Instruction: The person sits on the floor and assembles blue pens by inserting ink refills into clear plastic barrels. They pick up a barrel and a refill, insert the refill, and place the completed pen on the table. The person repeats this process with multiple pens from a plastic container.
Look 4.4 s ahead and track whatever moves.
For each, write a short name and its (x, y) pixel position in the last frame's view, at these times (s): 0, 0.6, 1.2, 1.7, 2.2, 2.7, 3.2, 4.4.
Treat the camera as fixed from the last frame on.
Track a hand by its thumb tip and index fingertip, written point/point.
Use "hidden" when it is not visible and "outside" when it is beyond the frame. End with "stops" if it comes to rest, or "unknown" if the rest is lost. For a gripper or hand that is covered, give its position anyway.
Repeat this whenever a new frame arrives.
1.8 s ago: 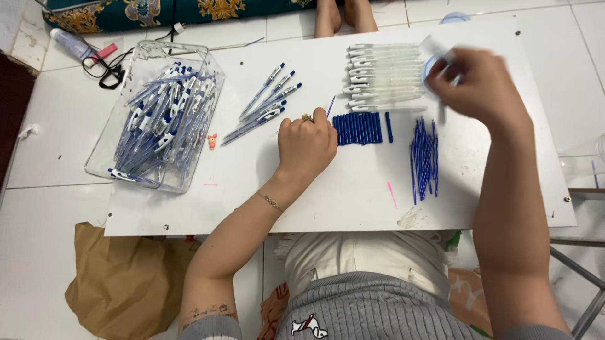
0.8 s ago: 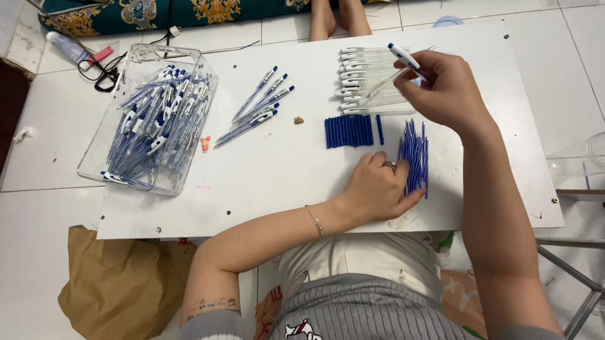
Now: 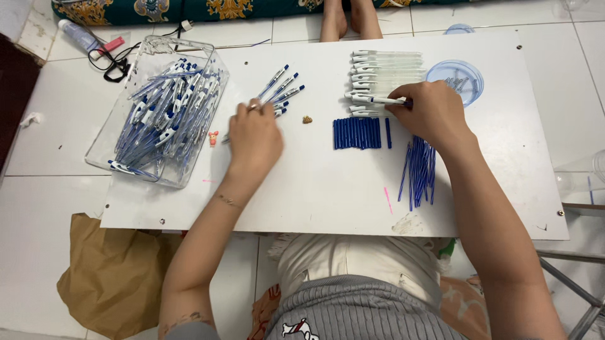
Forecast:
blue and white pen: (389, 100) (387, 99) (421, 107) (408, 107) (446, 55) (481, 38) (399, 107) (430, 54)
clear pen with white clip: (269, 110) (254, 105) (339, 100) (343, 108) (359, 121) (369, 112) (344, 113) (393, 87)
short blue pen plunger: hidden hidden hidden hidden hidden (433, 77) (398, 141) (387, 132)
left hand: (271, 127)/(269, 114) (264, 106)/(268, 96) (338, 92)/(354, 79) (346, 103)/(360, 86) (359, 107)/(381, 101) (362, 114)/(379, 98) (340, 91)/(343, 64) (361, 111)/(375, 108)
right hand: (397, 110)/(393, 98) (394, 107)/(392, 93) (400, 104)/(387, 100) (378, 100)/(377, 101) (413, 64)/(400, 64) (458, 30)/(446, 60) (395, 121)/(425, 133) (404, 68)/(396, 71)

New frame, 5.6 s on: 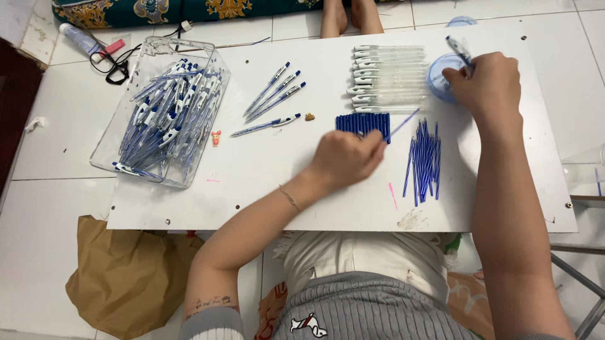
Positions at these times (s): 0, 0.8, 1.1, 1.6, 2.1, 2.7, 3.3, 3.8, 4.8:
blue and white pen: (463, 55) (394, 8) (338, 0) (328, 36) outside (412, 123) (397, 138) (439, 118) (394, 111)
clear pen with white clip: hidden (352, 53) (316, 39) (314, 51) (322, 53) stops
clear pen with white clip: (268, 89) (268, 89) (268, 89) (275, 74) (260, 70) (351, 91) (350, 99) (358, 98) (332, 121)
left hand: (382, 144)/(369, 150) (425, 195)/(459, 184) (431, 195)/(441, 187) (271, 92)/(273, 70) (246, 92)/(241, 74) (356, 112)/(364, 96) (360, 116)/(358, 104) (361, 122)/(358, 112) (344, 115)/(342, 86)
right hand: (449, 75)/(469, 91) (372, 11)/(369, 12) (321, 28)/(323, 27) (327, 49)/(326, 43) outside/(347, 18) (361, 100)/(368, 100) (350, 110)/(356, 111) (405, 84)/(385, 96) (393, 119)/(417, 124)

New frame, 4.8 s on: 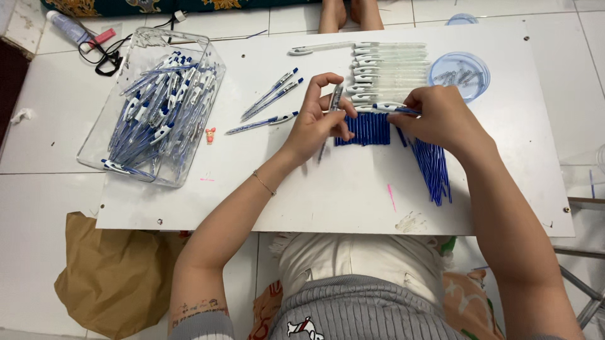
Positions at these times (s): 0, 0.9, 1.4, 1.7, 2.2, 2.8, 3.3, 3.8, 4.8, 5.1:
blue and white pen: (392, 110) (399, 110) (403, 112) (416, 102) (483, 55) (474, 76) (462, 62) (411, 66) (307, 68) (313, 60)
clear pen with white clip: (331, 118) (357, 62) (357, 62) (363, 66) (448, 59) (462, 53) (479, 48) (405, 68) (300, 62) (299, 58)
clear pen with white clip: (271, 92) (271, 92) (271, 92) (271, 92) (271, 92) (271, 92) (271, 92) (271, 92) (238, 102) (225, 78)
blue ink refill: hidden hidden hidden hidden (382, 104) (405, 120) (415, 151) hidden hidden hidden
left hand: (343, 112)/(342, 83) (325, 85)/(332, 75) (327, 86)/(336, 81) (332, 89)/(342, 85) (361, 120)/(377, 114) (371, 138)/(378, 130) (437, 190)/(422, 165) (341, 110)/(330, 98) (247, 103)/(245, 108) (232, 76)/(233, 84)
right hand: (391, 117)/(415, 123) (405, 144)/(404, 132) (410, 149)/(415, 135) (395, 125)/(412, 119) (445, 50)/(430, 61) (429, 60)/(425, 72) (458, 69)/(473, 77) (414, 74)/(392, 57) (321, 66)/(316, 55) (326, 62)/(321, 49)

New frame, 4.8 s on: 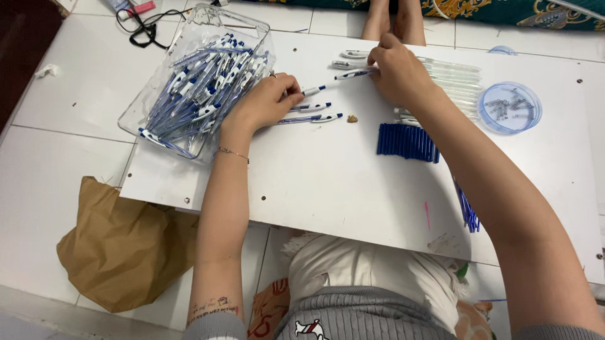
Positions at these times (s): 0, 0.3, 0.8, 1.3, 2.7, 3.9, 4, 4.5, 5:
blue and white pen: (359, 73) (367, 66) (503, 86) (483, 111) (532, 85) (550, 99) (546, 77) (538, 83) (507, 119)
clear pen with white clip: (354, 65) (354, 61) (380, 65) stops
clear pen with white clip: (301, 93) (296, 67) (399, 53) (421, 83) (441, 103) (428, 106) (432, 103) (442, 108) (429, 103)
left hand: (300, 97)/(296, 101) (295, 67)/(292, 76) (397, 60)/(418, 59) (420, 84)/(435, 80) (431, 106)/(448, 110) (428, 117)/(442, 108) (429, 117)/(444, 110) (433, 124)/(451, 112) (428, 118)/(445, 107)
right hand: (374, 73)/(372, 62) (380, 69)/(378, 56) (481, 62)/(450, 68) (445, 87)/(444, 92) (470, 76)/(468, 84) (534, 69)/(499, 80) (497, 64)/(476, 66) (477, 72)/(467, 69) (482, 91)/(449, 105)

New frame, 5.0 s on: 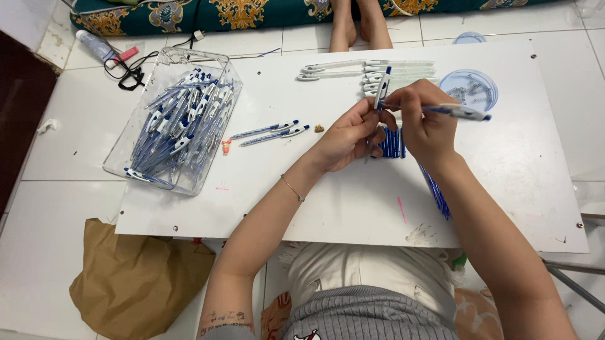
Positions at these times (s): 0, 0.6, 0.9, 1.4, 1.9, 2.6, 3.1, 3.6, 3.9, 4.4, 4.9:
blue and white pen: (440, 110) (464, 80) (461, 70) (473, 86) (428, 119) (466, 107) (462, 86) (501, 62) (406, 113) (411, 123) (405, 135)
clear pen with white clip: (378, 104) (383, 107) (385, 110) (384, 100) (374, 94) (381, 106) (387, 107) (367, 106) (343, 113) (340, 118) (340, 129)
short blue pen plunger: hidden hidden hidden hidden hidden hidden hidden (446, 85) (431, 110) (411, 144) (407, 152)
row of short blue plungers: (391, 144) (391, 144) (391, 144) (391, 144) (391, 144) (391, 144) (391, 144) (391, 144) (391, 144) (391, 144) (372, 147)
left hand: (379, 118)/(393, 105) (376, 122)/(393, 110) (378, 121)/(398, 109) (384, 115)/(397, 93) (375, 108)/(385, 89) (384, 117)/(396, 99) (381, 119)/(401, 108) (372, 106)/(388, 79) (352, 89)/(366, 81) (351, 98)/(363, 88) (353, 170)/(336, 140)
right hand: (409, 88)/(389, 104) (433, 71)/(411, 76) (401, 77)/(395, 82) (445, 65)/(412, 66) (394, 98)/(392, 99) (476, 77)/(415, 92) (409, 77)/(400, 82) (473, 51)/(471, 74) (397, 124)/(432, 137) (408, 147)/(433, 151) (408, 170)/(418, 158)

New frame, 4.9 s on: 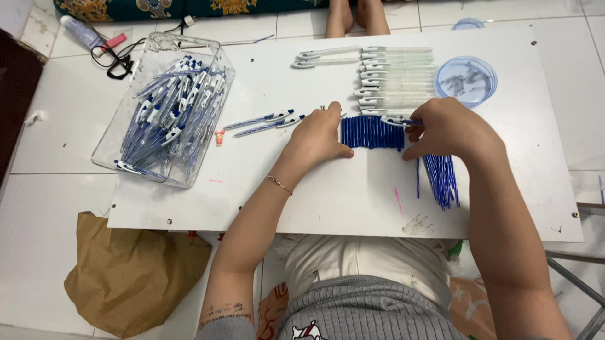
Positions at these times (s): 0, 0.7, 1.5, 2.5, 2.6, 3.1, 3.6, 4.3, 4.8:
blue and white pen: (405, 121) (391, 120) (392, 120) (519, 35) (574, 36) (500, 43) (498, 51) (405, 26) (339, 59)
clear pen with white clip: (338, 115) (335, 112) hidden (430, 73) (472, 57) (444, 112) (504, 117) (385, 54) (317, 73)
blue ink refill: hidden hidden hidden (397, 96) (407, 91) (417, 81) (415, 165) hidden hidden
pile of blue ink refills: (441, 179) (441, 179) (441, 179) (441, 179) (441, 179) (441, 179) (441, 179) (438, 167) (412, 178)
left hand: (351, 157)/(334, 127) (340, 154)/(330, 114) (366, 156)/(338, 113) (384, 105)/(395, 110) (385, 105)/(392, 117) (388, 108)/(395, 118) (397, 189)/(396, 208) (460, 216)/(477, 174) (427, 212)/(434, 168)
right hand: (407, 156)/(417, 144) (392, 155)/(404, 139) (390, 155)/(402, 137) (489, 27)/(476, 34) (556, 13)/(536, 33) (449, 47)/(435, 57) (467, 72)/(497, 86) (389, 34)/(390, 46) (341, 68)/(339, 62)

